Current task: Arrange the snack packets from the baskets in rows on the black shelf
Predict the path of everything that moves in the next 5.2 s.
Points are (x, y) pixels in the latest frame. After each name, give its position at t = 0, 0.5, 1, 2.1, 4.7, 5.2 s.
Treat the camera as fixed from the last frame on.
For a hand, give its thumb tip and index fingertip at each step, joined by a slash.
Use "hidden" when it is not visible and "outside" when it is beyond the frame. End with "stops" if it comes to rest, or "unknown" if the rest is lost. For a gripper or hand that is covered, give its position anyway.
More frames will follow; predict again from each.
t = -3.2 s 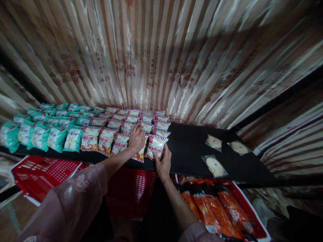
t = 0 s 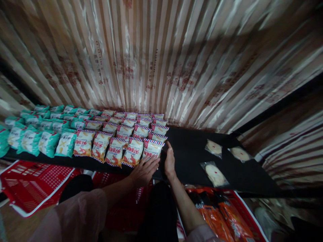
left hand: (153, 172)/(158, 166) (154, 173)/(158, 166) (155, 173)/(159, 166) (155, 173)/(159, 165) (124, 189)/(123, 185) (125, 177)/(131, 170)

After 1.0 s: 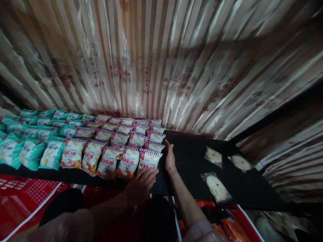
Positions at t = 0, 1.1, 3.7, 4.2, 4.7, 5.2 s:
left hand: (151, 187)/(156, 179) (151, 188)/(156, 178) (116, 207)/(116, 202) (117, 193)/(125, 184) (121, 190)/(129, 181) (123, 188)/(131, 181)
right hand: (172, 145)/(165, 140) (170, 135)/(163, 133) (111, 205)/(114, 194) (128, 187)/(127, 178) (130, 189)/(128, 180) (142, 186)/(143, 176)

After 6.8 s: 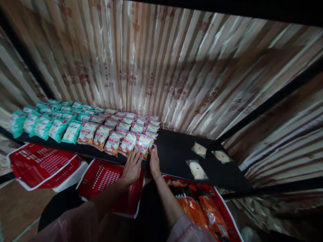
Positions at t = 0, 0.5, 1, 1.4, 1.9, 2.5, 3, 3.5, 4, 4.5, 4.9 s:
left hand: (138, 165)/(144, 154) (141, 163)/(147, 154) (142, 161)/(149, 155) (143, 159)/(149, 154) stops
right hand: (154, 149)/(155, 145) (158, 146)/(157, 142) (158, 140)/(156, 137) (157, 140)/(155, 137) (158, 135)/(156, 131) (161, 132)/(158, 129) (163, 127)/(159, 125) (166, 123)/(161, 122) (164, 123)/(157, 123) (162, 123)/(156, 123) unknown

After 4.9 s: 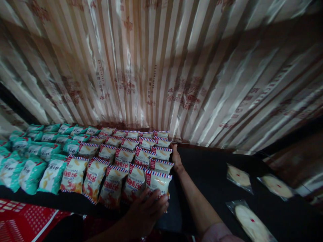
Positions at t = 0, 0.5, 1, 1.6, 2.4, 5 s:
white and red snack packet with striped edges: (157, 188) (156, 188) (156, 188) (152, 193) stops
left hand: (159, 215)/(167, 205) (158, 215)/(168, 206) (157, 224)/(168, 216) outside/(140, 226) (109, 234)/(115, 213) unknown

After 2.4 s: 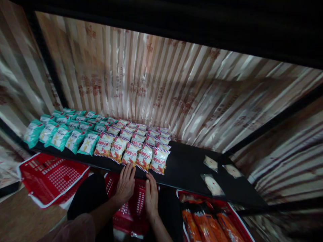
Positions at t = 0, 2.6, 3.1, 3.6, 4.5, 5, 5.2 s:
right hand: (148, 182)/(146, 176) outside/(238, 238) unknown

